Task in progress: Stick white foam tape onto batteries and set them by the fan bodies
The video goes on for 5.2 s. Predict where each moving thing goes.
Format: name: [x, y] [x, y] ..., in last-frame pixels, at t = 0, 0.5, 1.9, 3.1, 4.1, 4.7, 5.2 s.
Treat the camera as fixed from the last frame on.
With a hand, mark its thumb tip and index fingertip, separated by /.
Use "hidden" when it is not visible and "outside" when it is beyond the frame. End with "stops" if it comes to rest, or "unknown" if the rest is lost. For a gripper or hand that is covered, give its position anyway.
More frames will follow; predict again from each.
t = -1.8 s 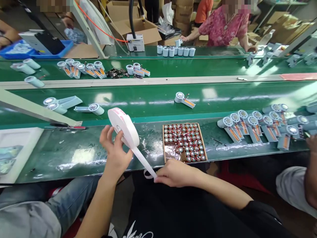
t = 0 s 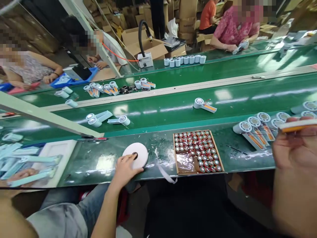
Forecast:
white foam tape roll: [135, 156] [132, 157] [132, 157] [132, 157] [141, 141] [158, 146] [166, 149]
light blue fan body: [120, 120] [127, 110] [180, 120] [189, 118] [223, 106] stops
orange battery: [296, 127] [267, 145] hidden hidden [228, 110] stops
left hand: [140, 162]/[137, 154] [138, 117]/[131, 115] [183, 115]/[181, 115] [189, 113]/[190, 113] [152, 155]/[145, 143] [164, 160]/[158, 148] [159, 161]/[170, 153]
right hand: [298, 125]/[309, 124] [268, 143]/[275, 139] [182, 120]/[182, 119] [187, 121]/[191, 117] [166, 197]/[176, 195] [189, 158]/[191, 159] [191, 158]/[188, 147]

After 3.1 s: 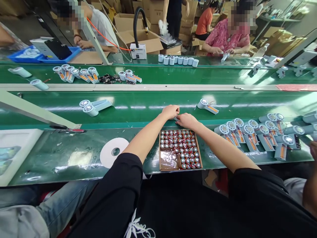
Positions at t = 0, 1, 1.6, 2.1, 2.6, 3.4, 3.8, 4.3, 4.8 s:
white foam tape roll: [114, 153] [125, 137] [143, 144] [151, 147] [146, 147] [118, 151] stops
light blue fan body: [177, 118] [208, 109] stops
light blue fan body: [97, 108] [97, 108] [97, 108] [97, 108] [97, 108] [124, 111] [168, 119] stops
orange battery: hidden hidden hidden [181, 161] [180, 150] [239, 144] [176, 113] [170, 120] hidden
left hand: [177, 113]/[178, 114] [136, 152]/[130, 140] [148, 159]/[143, 146] [143, 159]/[155, 151] [158, 160]/[153, 148] [129, 113]/[130, 112] [164, 119]/[165, 119] [168, 116]/[168, 117] [172, 111]/[170, 112]
right hand: [175, 121]/[179, 118] [147, 196]/[157, 194] [173, 157]/[175, 158] [175, 156]/[174, 145] [176, 142]/[178, 135] [233, 140]/[240, 132] [173, 116]/[173, 110] [170, 121]/[169, 118] [169, 122]/[172, 120]

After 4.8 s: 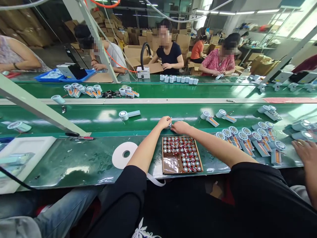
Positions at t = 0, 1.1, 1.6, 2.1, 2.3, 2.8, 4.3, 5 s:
white foam tape roll: [125, 155] [125, 155] [125, 155] [129, 154] [138, 144] [140, 135] [157, 138] [140, 154]
light blue fan body: [170, 125] [216, 115] stops
orange battery: hidden hidden [171, 153] [177, 158] [167, 166] [182, 156] [182, 139] [182, 155]
left hand: [175, 120]/[172, 121] [169, 153]/[165, 153] [169, 157]/[170, 153] [130, 168]/[131, 157] [139, 159]/[139, 147] [139, 150]/[142, 140] [162, 153]/[163, 141] [153, 159]/[153, 151]
right hand: [172, 130]/[174, 128] [172, 153]/[171, 152] [171, 162]/[167, 147] [175, 165]/[173, 152] [168, 173]/[163, 160] [179, 162]/[176, 150] [180, 141]/[180, 134] [180, 159]/[179, 148]

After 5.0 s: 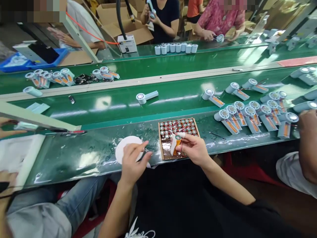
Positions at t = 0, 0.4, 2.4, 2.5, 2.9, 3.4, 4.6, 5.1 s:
white foam tape roll: [129, 149] [131, 151] [131, 151] [131, 151] [131, 151] [131, 151] [119, 172] [125, 141]
light blue fan body: [146, 97] [146, 97] [168, 109] [167, 106] [168, 108] [170, 107] [194, 97] [194, 97]
orange battery: [177, 145] [179, 149] [196, 113] [177, 99] hidden hidden [201, 99] [201, 99]
left hand: [146, 152]/[145, 143] [168, 150]/[172, 147] [169, 111]/[167, 110] [169, 105]/[166, 106] unknown
right hand: [175, 150]/[175, 137] [177, 154]/[176, 142] [195, 111]/[197, 104] [176, 102]/[175, 99] [172, 110]/[170, 109] [175, 106]/[176, 108] unknown

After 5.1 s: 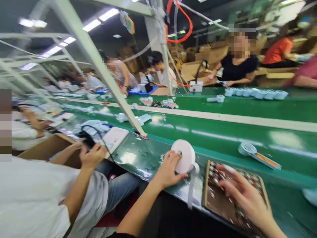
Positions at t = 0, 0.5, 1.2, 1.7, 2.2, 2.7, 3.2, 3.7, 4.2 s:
white foam tape roll: [183, 157] [181, 152] [178, 146] [186, 151] [194, 156] [205, 162] [214, 173] [172, 158] [172, 158]
light blue fan body: hidden [163, 119] [163, 119] [163, 119] [163, 119] [163, 119] [163, 119] [163, 119] [168, 115]
orange battery: hidden hidden hidden hidden [237, 164] [245, 175] [269, 175] outside outside
right hand: [223, 185]/[218, 171] [212, 218]/[213, 210] [207, 172]/[213, 172] [204, 163]/[210, 162] [225, 170]/[227, 167] [229, 171]/[231, 166] [253, 173]/[265, 167] unknown

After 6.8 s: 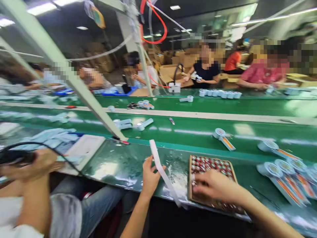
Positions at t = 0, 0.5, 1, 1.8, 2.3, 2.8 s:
white foam tape roll: [157, 157] [174, 155] [189, 158] [164, 160] [165, 158] [165, 158]
light blue fan body: [144, 124] [144, 124] [144, 124] [144, 124] [174, 124] [214, 144]
orange battery: hidden hidden [204, 162] outside outside [214, 142]
left hand: [164, 166]/[154, 156] [172, 169]/[170, 157] [173, 169]/[183, 162] [158, 157]/[157, 152] [173, 129]/[171, 126] [205, 140]/[203, 140]
right hand: [194, 190]/[198, 193] [197, 170]/[196, 167] [201, 162]/[199, 154] outside outside [212, 143]/[211, 140]

